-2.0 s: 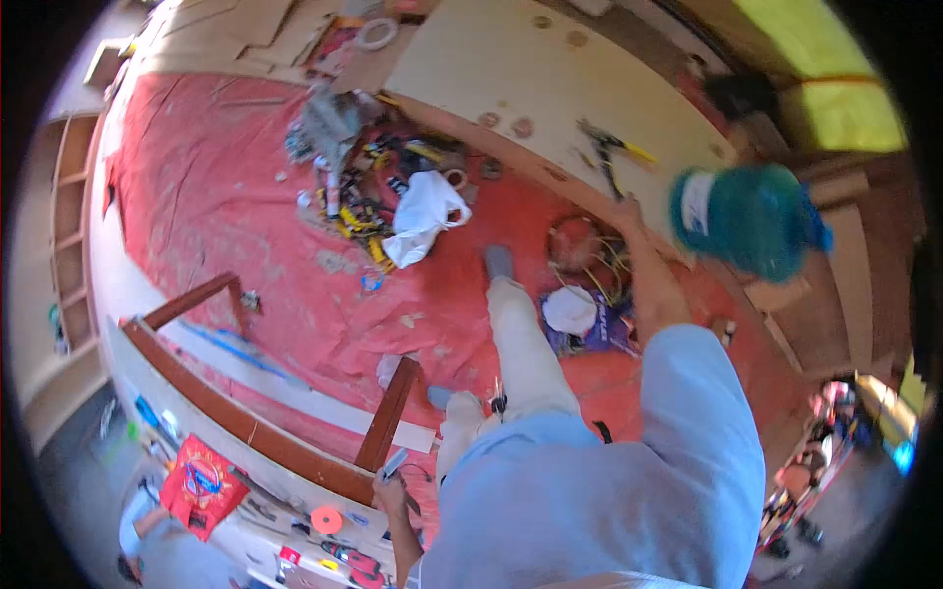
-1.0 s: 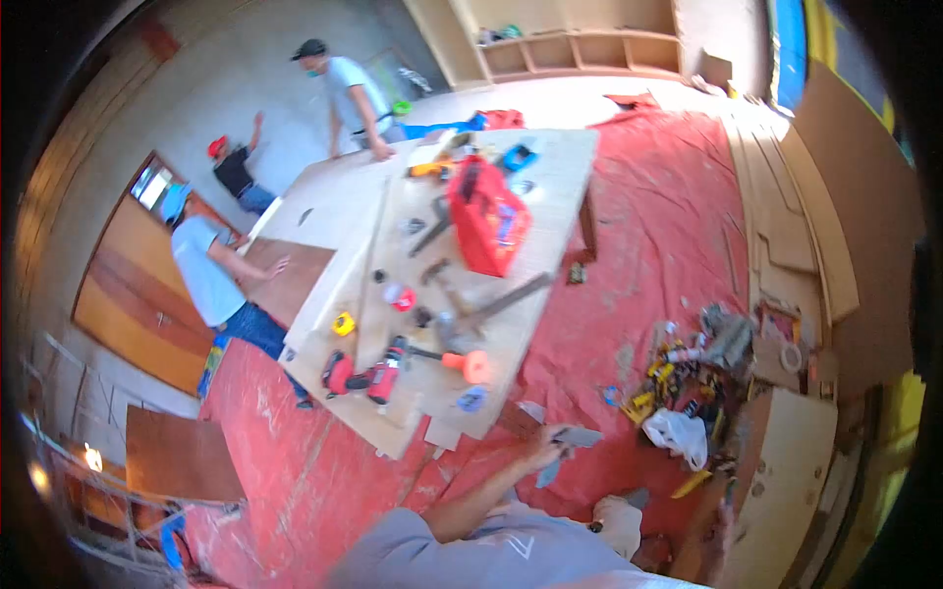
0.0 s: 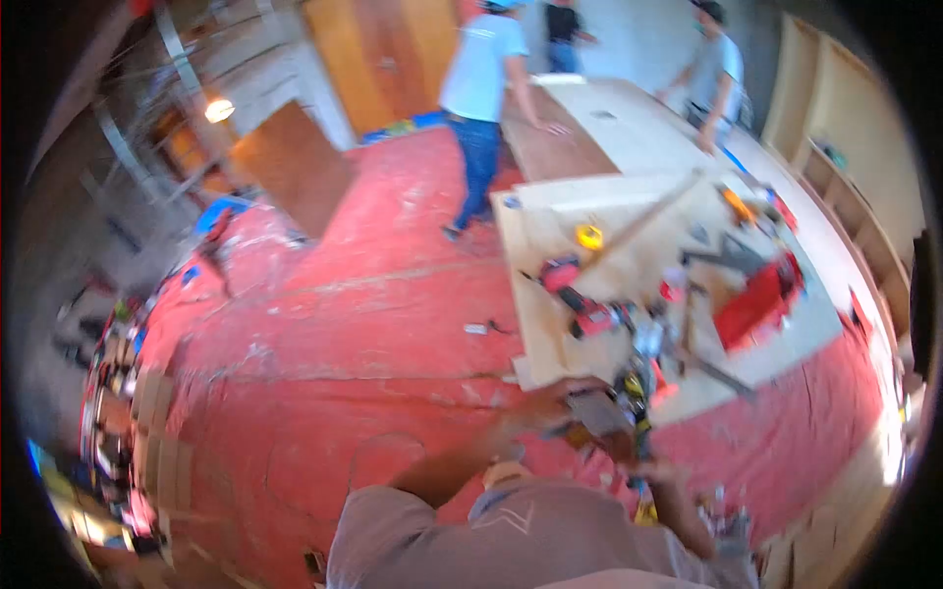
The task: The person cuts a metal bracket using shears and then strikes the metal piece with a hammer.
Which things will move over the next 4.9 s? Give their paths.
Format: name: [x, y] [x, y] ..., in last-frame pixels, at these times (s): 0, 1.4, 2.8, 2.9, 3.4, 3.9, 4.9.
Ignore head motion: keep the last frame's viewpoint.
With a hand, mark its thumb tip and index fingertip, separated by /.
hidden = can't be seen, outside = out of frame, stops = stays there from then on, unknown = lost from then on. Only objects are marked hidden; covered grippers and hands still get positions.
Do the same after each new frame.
yellow and black tin snips: [638, 401] [651, 384] [653, 391] [660, 382] [671, 379] [665, 375] [651, 395]
galvanized metal bracket: [589, 418] [645, 269] [646, 291] [655, 297] [633, 265] [636, 278] [648, 299]
left hand: [582, 420]/[607, 394] [658, 224]/[673, 229] [662, 251]/[670, 258] [662, 244]/[668, 250] [624, 202]/[641, 209] [627, 220]/[643, 227] [665, 263]/[670, 267]
right hand: [623, 472]/[604, 431] [646, 464]/[656, 406] [650, 457]/[640, 427] [654, 455]/[645, 429] [680, 439]/[711, 376] [679, 435]/[708, 378] [658, 467]/[660, 409]

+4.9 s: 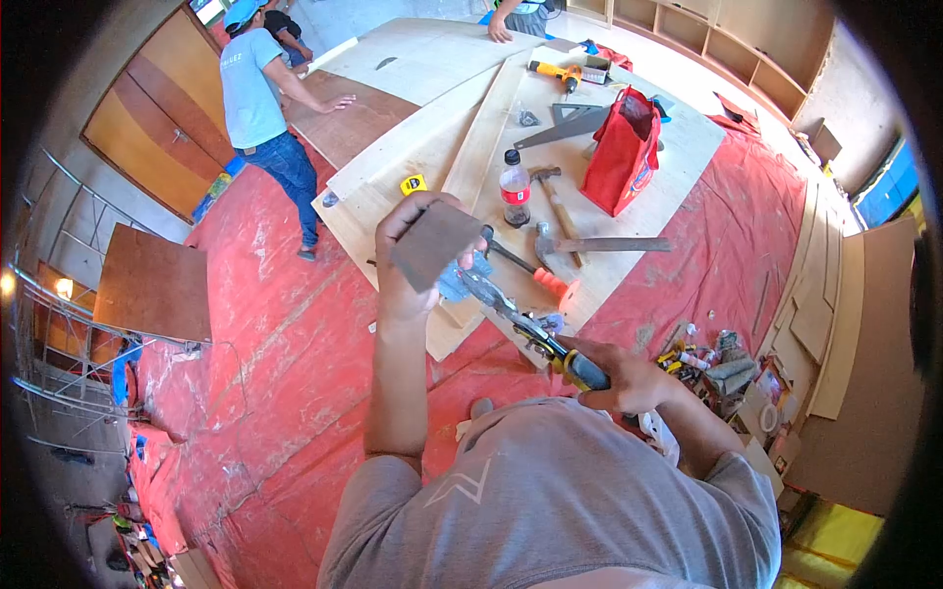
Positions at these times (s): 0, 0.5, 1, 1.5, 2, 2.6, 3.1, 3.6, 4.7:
yellow and black tin snips: [536, 333] [536, 341] [543, 347] [566, 297] [541, 337] [557, 338] [572, 331] [571, 333] [569, 341]
galvanized metal bracket: [446, 262] [454, 257] [462, 260] [463, 261] [460, 262] [487, 268] [497, 241] [500, 241] [507, 250]
left hand: [440, 210]/[455, 207] [449, 210]/[464, 207] [463, 197]/[475, 203] [446, 197]/[462, 202] [447, 208]/[464, 198] [461, 221]/[471, 220] [474, 211]/[448, 187] [485, 212]/[459, 173] [491, 218]/[487, 189]
right hand: [587, 403]/[555, 341] [581, 403]/[552, 344] [581, 410]/[551, 371] [584, 382]/[570, 352] [592, 404]/[566, 341] [588, 401]/[571, 347] [593, 397]/[581, 348] [602, 399]/[591, 342] [594, 396]/[574, 356]

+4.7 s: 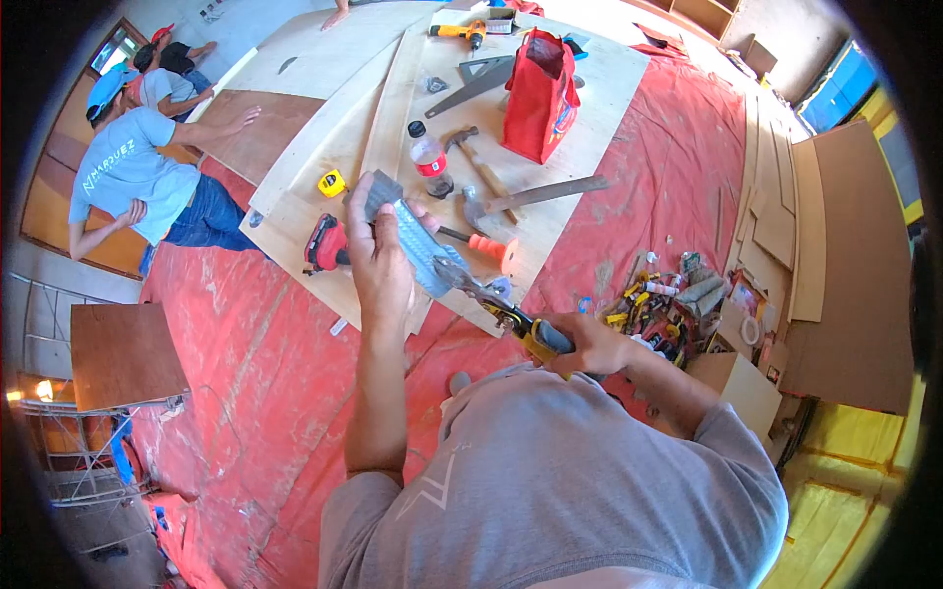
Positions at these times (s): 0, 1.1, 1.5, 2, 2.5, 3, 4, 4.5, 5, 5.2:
galvanized metal bracket: [413, 236] [405, 235] [399, 227] [417, 238] [424, 252] [416, 253] [412, 258] [423, 260] [425, 251] [427, 252]
left hand: [386, 208]/[377, 177] [388, 204]/[402, 190] [382, 193]/[412, 207] [398, 200]/[425, 216] [411, 202]/[431, 214] [407, 207]/[427, 221] [406, 197]/[421, 228] [413, 203]/[428, 233] stops
right hand: [548, 366]/[518, 327] [542, 362]/[512, 313] [546, 367]/[516, 310] [547, 363]/[521, 305] [558, 366]/[524, 314] [556, 367]/[521, 312] [549, 385]/[520, 343] [550, 380]/[524, 336] [549, 372]/[526, 325] [547, 373]/[525, 329]

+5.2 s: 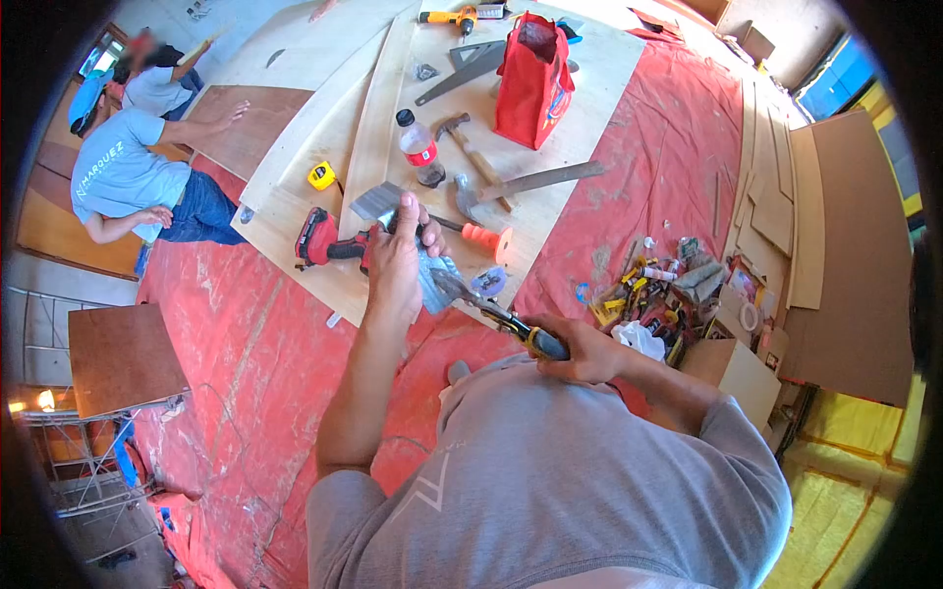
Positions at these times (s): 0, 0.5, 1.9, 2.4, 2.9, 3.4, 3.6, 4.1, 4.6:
galvanized metal bracket: [415, 247] [417, 238] [387, 238] [404, 241] [406, 239] [420, 243] [423, 247] stops
left hand: [405, 194]/[423, 223] [403, 190]/[422, 215] [346, 191]/[386, 218] [375, 193]/[408, 218] [388, 190]/[418, 218] [401, 194]/[427, 222] [406, 194]/[428, 221] [416, 189]/[434, 214] [413, 188]/[433, 213]
right hand: [543, 368]/[520, 323] [543, 365]/[522, 335] [556, 355]/[525, 301] [559, 363]/[527, 306] [558, 365]/[525, 317] [555, 365]/[525, 319] [546, 368]/[523, 333] [539, 352]/[533, 340] [531, 358]/[521, 336]

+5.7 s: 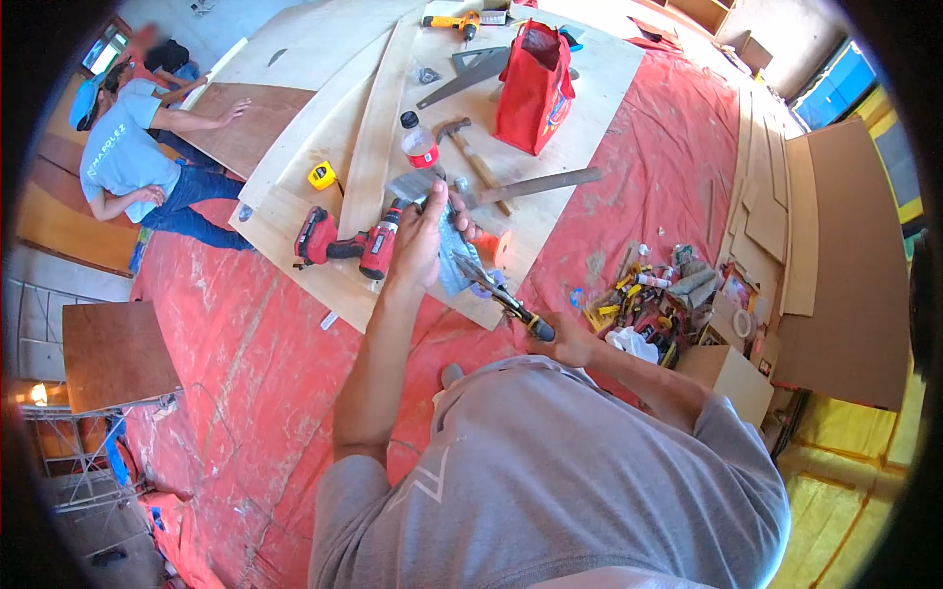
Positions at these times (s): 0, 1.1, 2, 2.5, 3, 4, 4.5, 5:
yellow and black tin snips: [510, 303] [514, 299] [528, 298] [513, 288] [517, 281] [510, 269] [512, 284] [527, 300]
galvanized metal bracket: [446, 236] [430, 235] [430, 235] [401, 227] [410, 238] [415, 228] [426, 237] [416, 235]
left hand: [439, 183]/[455, 205] [404, 182]/[433, 202] [415, 175]/[440, 196] [361, 188]/[408, 196] [339, 209]/[401, 218] [370, 188]/[412, 202] [394, 183]/[427, 202] [391, 179]/[420, 203]
right hand: [532, 345]/[528, 335] [547, 339]/[546, 317] [552, 351]/[541, 332] [562, 331]/[561, 267] [561, 318]/[562, 258] [551, 288]/[554, 264] [547, 314]/[545, 297] [552, 349]/[547, 332]

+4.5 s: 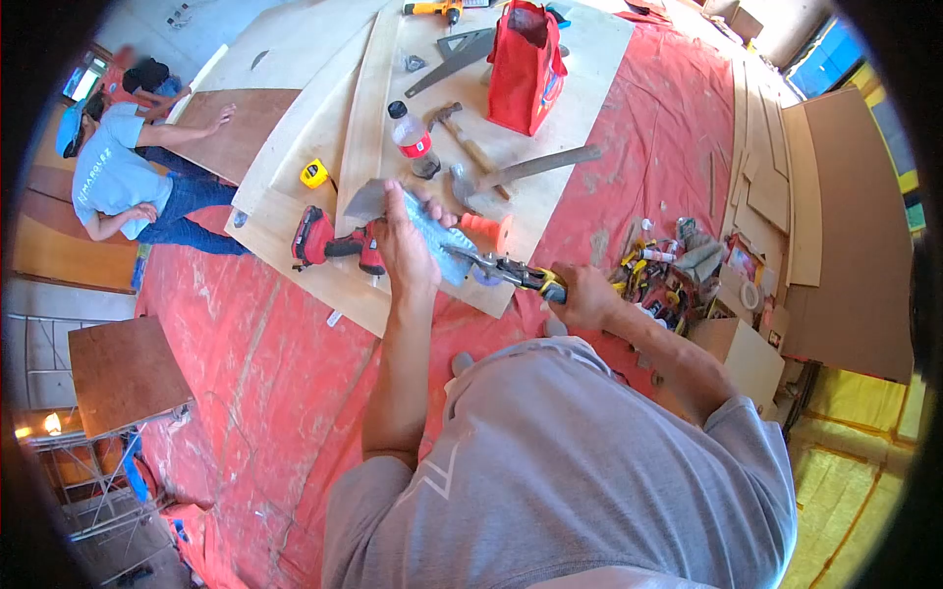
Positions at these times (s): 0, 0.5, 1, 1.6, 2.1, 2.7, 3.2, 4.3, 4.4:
yellow and black tin snips: [516, 272] [532, 288] [516, 303] stops
galvanized metal bracket: [423, 233] [412, 231] [414, 229] [411, 219] [425, 232] [445, 237] [453, 238] [465, 240] [466, 242]
left hand: [385, 179]/[421, 196] [381, 175]/[414, 198] [369, 179]/[411, 197] [395, 189]/[434, 215] [404, 190]/[437, 222] [431, 189]/[457, 219] [435, 182]/[460, 213] [456, 192]/[473, 218] [457, 193]/[475, 217]
right hand: [554, 301]/[551, 284] [562, 337]/[555, 320] [559, 358]/[540, 316] [556, 349]/[548, 327] [556, 348]/[556, 334] [560, 350]/[558, 339] [554, 348]/[557, 342] [544, 339]/[553, 345] [543, 339]/[555, 345]

